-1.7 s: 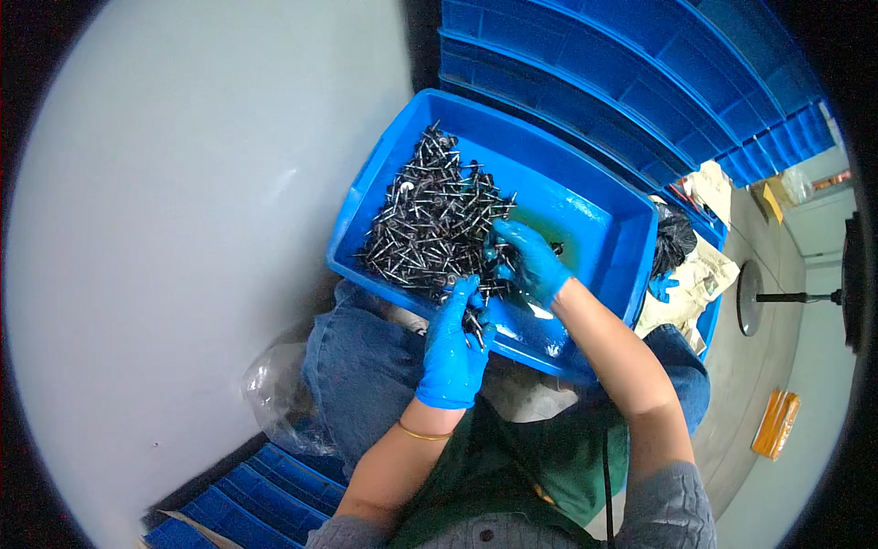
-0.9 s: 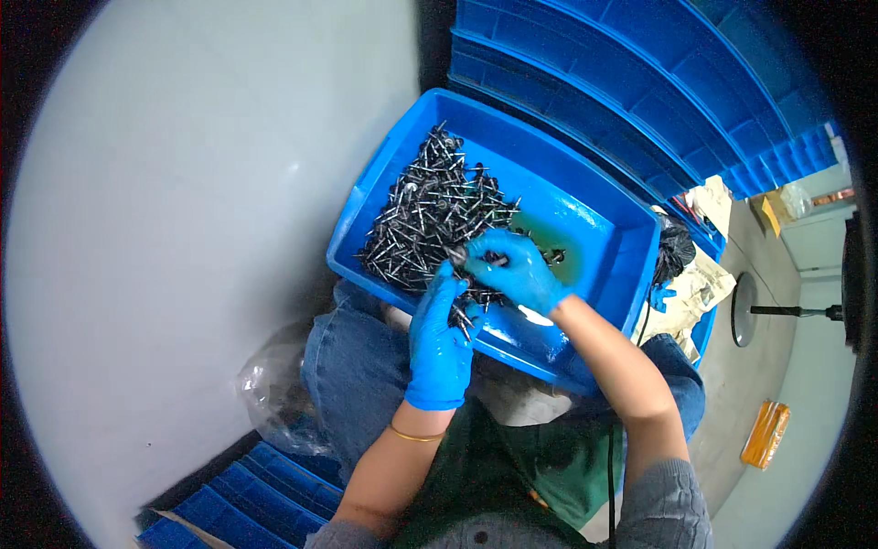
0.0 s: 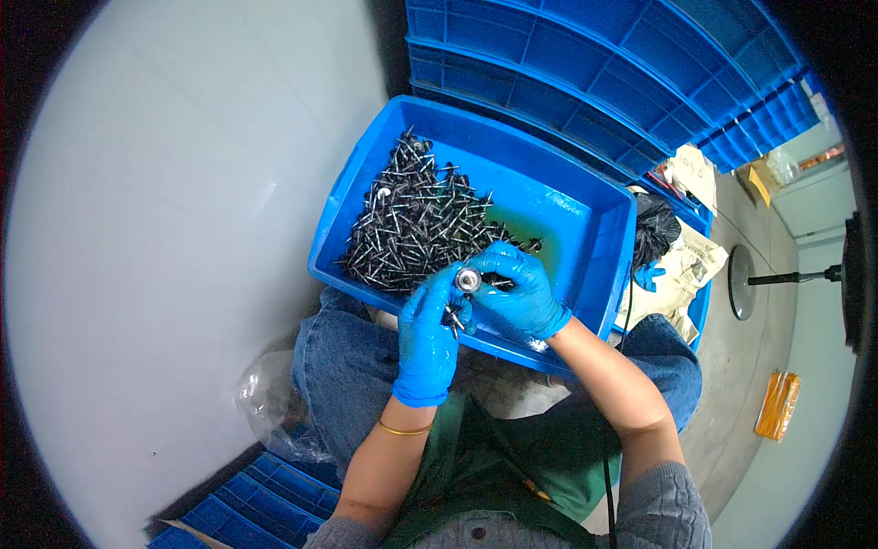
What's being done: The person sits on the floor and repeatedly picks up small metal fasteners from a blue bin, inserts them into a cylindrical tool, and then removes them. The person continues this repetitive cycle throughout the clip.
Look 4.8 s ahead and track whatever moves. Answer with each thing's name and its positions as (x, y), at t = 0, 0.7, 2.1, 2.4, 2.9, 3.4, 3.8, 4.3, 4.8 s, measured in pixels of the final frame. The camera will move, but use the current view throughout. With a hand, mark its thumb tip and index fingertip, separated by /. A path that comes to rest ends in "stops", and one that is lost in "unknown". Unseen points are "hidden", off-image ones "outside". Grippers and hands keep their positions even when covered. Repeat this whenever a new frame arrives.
handful of metal pinion shafts: (453, 318) (443, 311) (411, 307) (414, 307) (420, 303) (430, 289) (461, 320) (465, 326) (472, 323)
small bunch of metal pinion shafts: (498, 281) hidden (461, 237) (469, 249) (485, 275) (492, 288) (499, 302) (510, 303) hidden
metal pinion shaft: hidden hidden hidden hidden (457, 243) (488, 267) (467, 285) (469, 292) (476, 297)
left hand: (442, 281)/(451, 266) (414, 284)/(439, 275) (403, 289)/(397, 266) (402, 279)/(393, 264) (413, 278)/(405, 259) (458, 285)/(444, 264) (452, 280)/(461, 278) (459, 283)/(468, 278) (463, 283)/(480, 289)
right hand: (471, 289)/(470, 269) (420, 219)/(424, 211) (441, 210)/(437, 211) (406, 214)/(413, 205) (461, 255)/(452, 242) (488, 287)/(481, 262) (472, 307)/(471, 269) (479, 321)/(479, 268) (494, 299)/(482, 289)

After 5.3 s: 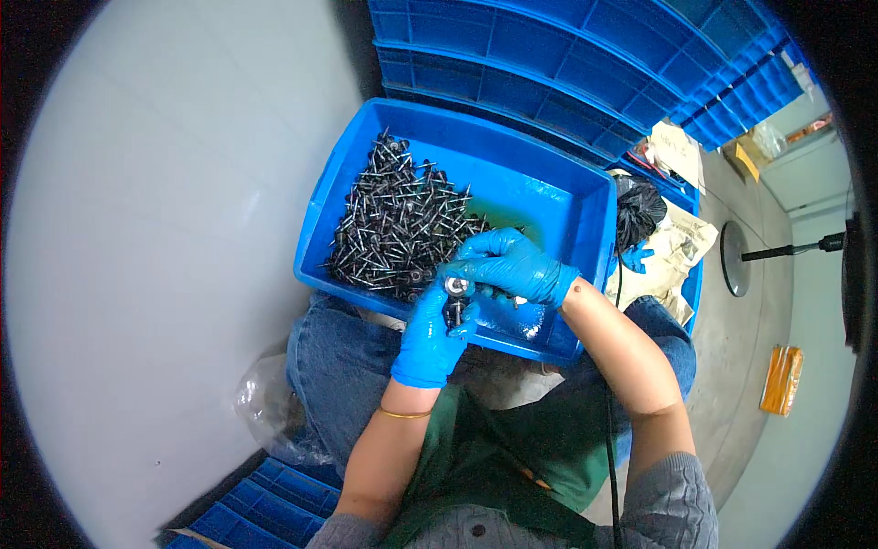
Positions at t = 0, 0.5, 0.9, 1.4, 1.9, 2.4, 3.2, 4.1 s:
handful of metal pinion shafts: (454, 312) (456, 311) (456, 310) (413, 295) (399, 292) (396, 286) (419, 297) (422, 290)
small bunch of metal pinion shafts: hidden hidden (480, 279) (431, 214) (713, 315) hidden hidden hidden
left hand: (447, 273)/(459, 279) (445, 273)/(463, 280) (439, 270)/(458, 271) (391, 269)/(402, 267) (383, 266)/(395, 273) (387, 261)/(394, 270) (407, 277)/(402, 259) (449, 276)/(433, 260)
right hand: (454, 273)/(459, 277) (470, 293)/(465, 282) (458, 284)/(447, 265) (419, 188)/(418, 200) (725, 278)/(715, 290) (608, 373)/(610, 376) (464, 228)/(445, 212) (467, 273)/(453, 245)

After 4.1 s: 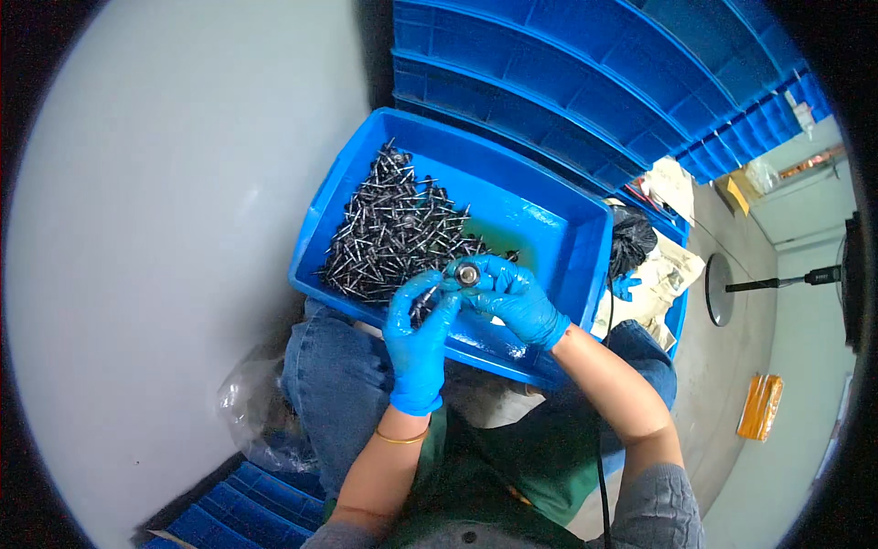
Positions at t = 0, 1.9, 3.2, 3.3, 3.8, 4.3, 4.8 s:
handful of metal pinion shafts: (423, 309) (474, 345) (434, 325) (440, 330) (448, 334) (407, 318) (443, 332)
metal pinion shaft: (468, 274) (480, 316) hidden hidden hidden hidden hidden
left hand: (451, 297)/(436, 279) (472, 309)/(484, 314) (424, 298)/(425, 283) (431, 301)/(431, 285) (439, 307)/(439, 290) (391, 299)/(390, 284) (440, 307)/(435, 290)
right hand: (469, 295)/(456, 267) (501, 316)/(482, 302) (478, 241)/(469, 255) (484, 252)/(475, 265) (480, 235)/(467, 238) (382, 232)/(395, 231) (480, 253)/(474, 269)

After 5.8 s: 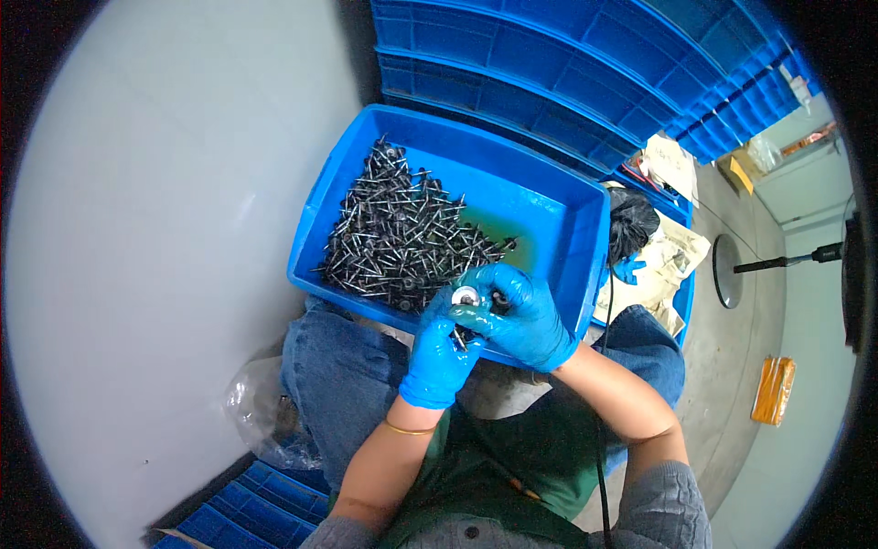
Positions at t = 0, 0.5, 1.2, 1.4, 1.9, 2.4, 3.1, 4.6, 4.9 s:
handful of metal pinion shafts: (461, 336) (465, 331) (421, 311) (421, 310) (440, 319) (443, 322) (451, 318) (428, 311) (438, 315)
metal pinion shaft: (499, 301) (505, 299) (497, 293) (495, 292) (491, 288) hidden hidden (464, 277) (475, 277)
metal pinion shaft: hidden hidden hidden hidden (471, 266) (456, 276) (439, 277) hidden hidden
metal pinion shaft: hidden hidden hidden hidden hidden hidden hidden (455, 258) (437, 279)
left hand: (467, 307)/(471, 290) (475, 314)/(482, 297) (404, 293)/(412, 279) (405, 290)/(410, 277) (433, 292)/(430, 278) (440, 292)/(440, 280) (432, 287)/(448, 277) (430, 288)/(429, 273) (425, 285)/(430, 277)
right hand: (463, 319)/(469, 286) (483, 306)/(464, 286) (408, 229)/(407, 225) (409, 219)/(409, 218) (475, 261)/(470, 269) (472, 269)/(462, 276) (449, 286)/(440, 266) (458, 251)/(448, 267) (446, 280)/(445, 266)

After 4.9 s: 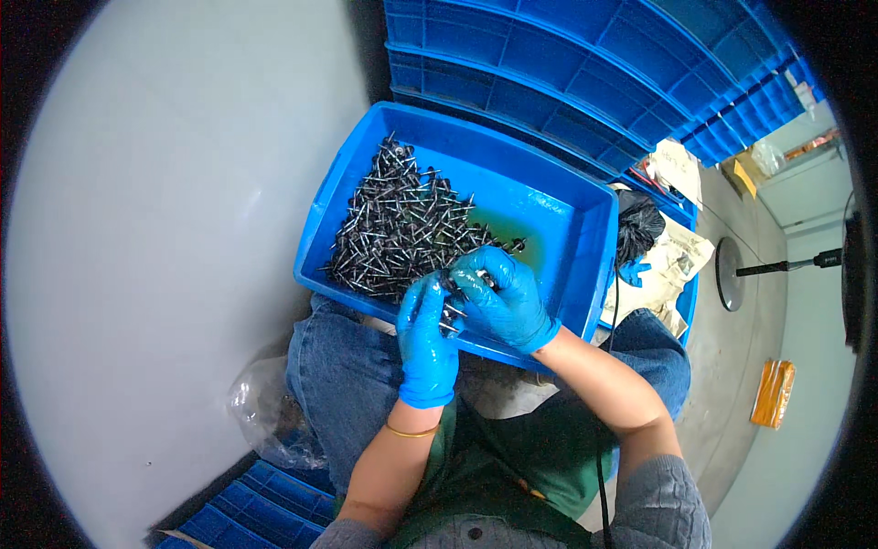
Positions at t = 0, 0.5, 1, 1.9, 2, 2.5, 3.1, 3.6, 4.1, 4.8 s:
handful of metal pinion shafts: (450, 317) (461, 327) (465, 325) (458, 322) (457, 322) (461, 319) (444, 315) (458, 315) (461, 328) (476, 330)
metal pinion shaft: (488, 280) (498, 285) (500, 272) (480, 264) (477, 262) hidden hidden (498, 264) (496, 299) hidden
metal pinion shaft: (450, 281) (454, 297) (461, 294) (452, 296) (449, 294) (457, 303) hidden hidden hidden hidden
metal pinion shaft: hidden hidden hidden hidden hidden hidden hidden (473, 246) (464, 291) (479, 301)
left hand: (436, 287)/(442, 278) (449, 294)/(465, 289) (447, 289)/(467, 292) (443, 287)/(460, 287) (445, 288)/(460, 291) (448, 299)/(459, 293) (428, 292)/(429, 278) (450, 288)/(447, 272) (454, 297)/(465, 281) (466, 306)/(480, 297)
right hand: (460, 282)/(458, 268) (471, 301)/(456, 288) (478, 283)/(462, 280) (454, 283)/(448, 281) (453, 288)/(447, 287) (468, 247)/(456, 245) (427, 218)/(427, 216) (484, 236)/(472, 243) (465, 310)/(461, 279) (486, 296)/(471, 289)

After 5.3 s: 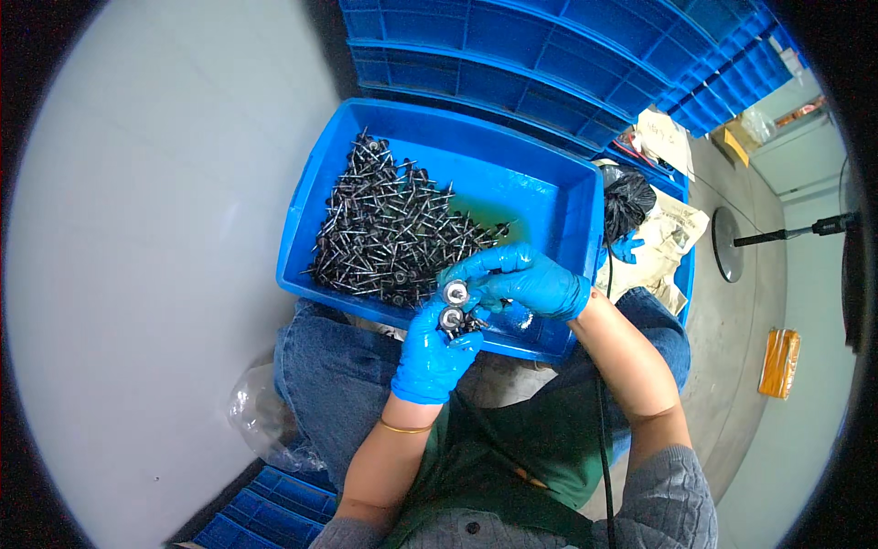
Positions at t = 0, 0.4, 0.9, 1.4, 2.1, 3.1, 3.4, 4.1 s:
handful of metal pinion shafts: (458, 323) (454, 322) (458, 322) (460, 324) (308, 369) hidden hidden hidden
metal pinion shaft: hidden (486, 287) hidden hidden (485, 248) hidden hidden (471, 281)
left hand: (445, 293)/(461, 292) (453, 298)/(463, 280) (454, 298)/(466, 289) (455, 294)/(471, 285) (274, 342)/(288, 340) (333, 344)/(339, 345) (346, 325)/(348, 322) (268, 424)/(259, 414)
right hand: (476, 295)/(451, 277) (462, 307)/(443, 280) (473, 289)/(458, 283) (477, 297)/(460, 288) (466, 226)/(446, 224) (439, 205)/(440, 190) (424, 213)/(417, 209) (457, 309)/(436, 248)

